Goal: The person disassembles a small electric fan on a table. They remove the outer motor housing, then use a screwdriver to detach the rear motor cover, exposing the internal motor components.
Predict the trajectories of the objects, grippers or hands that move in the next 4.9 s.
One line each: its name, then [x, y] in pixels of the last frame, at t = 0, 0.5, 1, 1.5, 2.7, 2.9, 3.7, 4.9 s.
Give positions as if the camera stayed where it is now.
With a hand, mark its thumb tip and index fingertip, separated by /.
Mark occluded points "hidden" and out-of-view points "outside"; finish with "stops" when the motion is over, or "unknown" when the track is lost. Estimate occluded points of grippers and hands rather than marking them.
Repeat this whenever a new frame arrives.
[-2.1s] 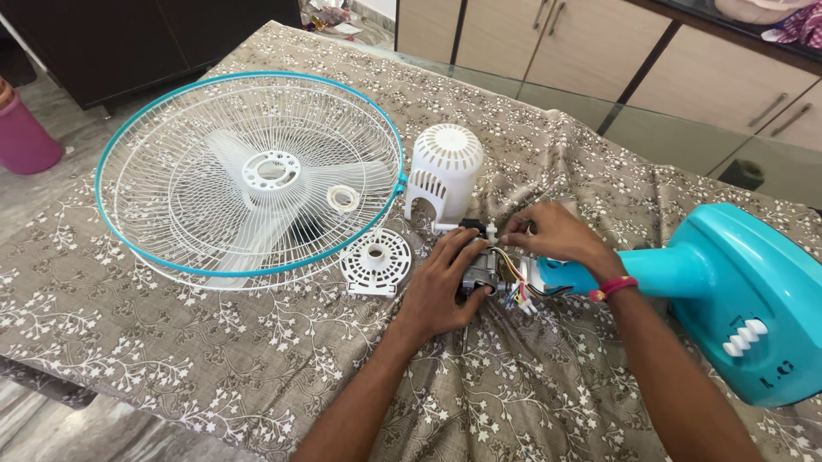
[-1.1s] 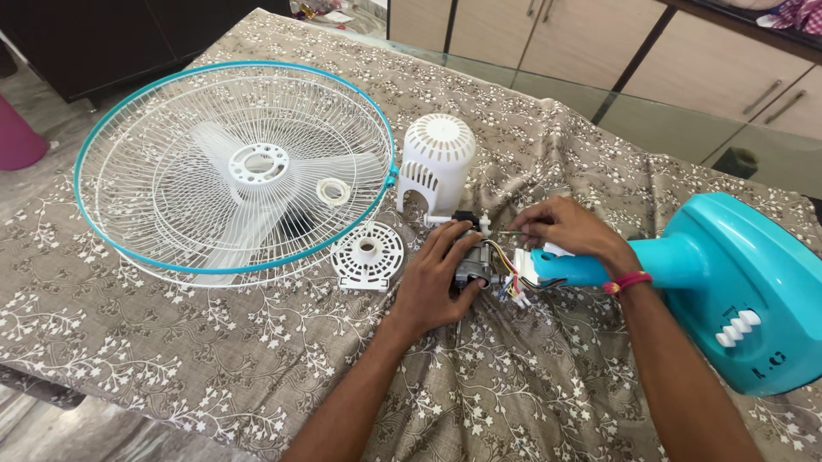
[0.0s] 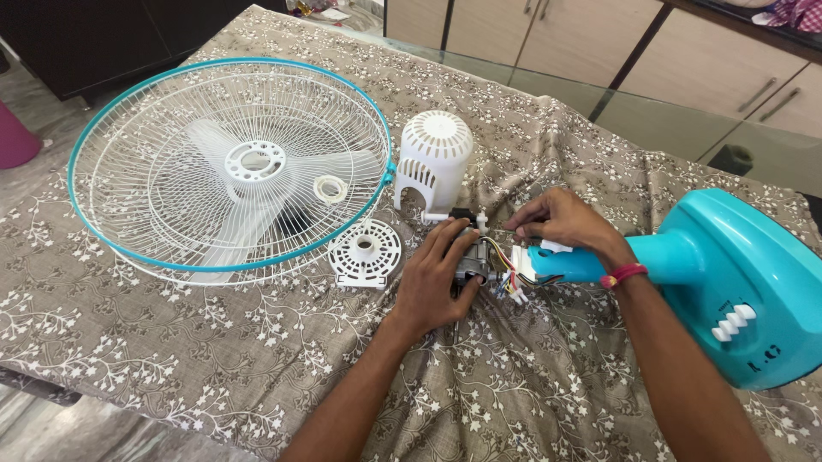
teal fan stand with exposed motor: [665, 259] [666, 260] [666, 259] [668, 261] [677, 311] [684, 316] [683, 307] [678, 304]
green-handled screwdriver: [514, 230] [514, 231] [514, 231] [513, 230] [533, 254] [537, 258] [544, 261] [536, 256]
left hand: [477, 279]/[474, 231] [476, 280]/[473, 233] [475, 281]/[473, 232] [478, 282]/[475, 234] [502, 315]/[486, 260] [502, 320]/[491, 275] stops
right hand: [519, 236]/[508, 226] [518, 238]/[509, 229] [514, 237]/[505, 226] [510, 233]/[502, 226] [540, 250]/[542, 261] [534, 253]/[536, 260] [530, 270]/[521, 259] [528, 265]/[510, 254]

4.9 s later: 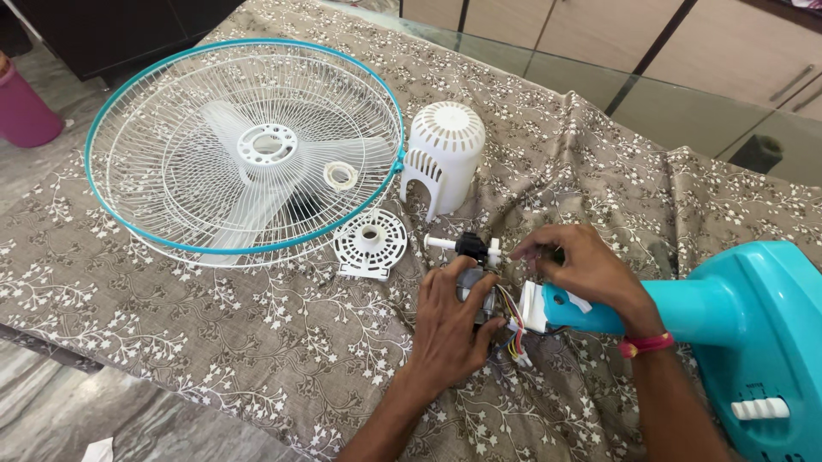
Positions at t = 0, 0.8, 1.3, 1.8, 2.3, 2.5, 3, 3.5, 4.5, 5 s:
teal fan stand with exposed motor: [687, 312] [685, 307] [684, 306] [685, 312] [682, 317] [682, 317] [682, 317] [682, 317] [717, 315] [709, 308]
green-handled screwdriver: [542, 254] [538, 254] [546, 251] [547, 260] [528, 281] [514, 291] [515, 278] [520, 278] [625, 288] [619, 285]
small metal screw: hidden hidden hidden hidden [482, 285] [468, 301] hidden hidden hidden hidden
left hand: [500, 320]/[492, 277] [501, 318]/[490, 273] [502, 316]/[492, 270] [499, 308]/[489, 266] [477, 301]/[471, 283] [464, 304]/[460, 299] [305, 288]/[306, 288] [297, 289]/[297, 287] [536, 309]/[530, 291] [562, 320]/[532, 267]
right hand: [534, 263]/[516, 251] [510, 270]/[513, 260] [519, 257]/[525, 248] [512, 261]/[521, 253] [488, 288]/[494, 282] [478, 301]/[482, 295] [482, 284]/[481, 277] [485, 282]/[484, 273] [610, 283]/[591, 247] [596, 283]/[593, 246]

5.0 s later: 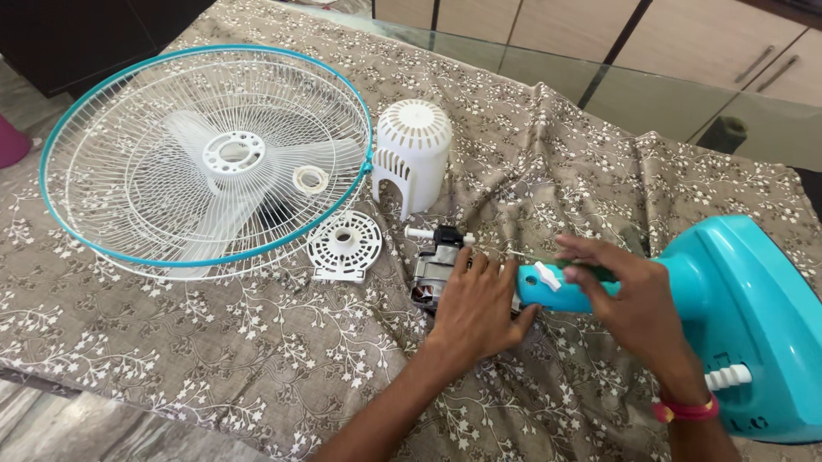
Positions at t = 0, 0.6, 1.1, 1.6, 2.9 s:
teal fan stand with exposed motor: [676, 287] [679, 268] [669, 258] [660, 256] [643, 255]
green-handled screwdriver: [586, 271] [600, 247] [564, 241] [549, 237] [531, 214]
left hand: [537, 309]/[505, 258] [544, 289]/[504, 260] stops
right hand: [564, 270]/[559, 234] [620, 235]/[625, 217] [557, 232]/[567, 198] [546, 235]/[551, 184] [527, 219]/[525, 181]

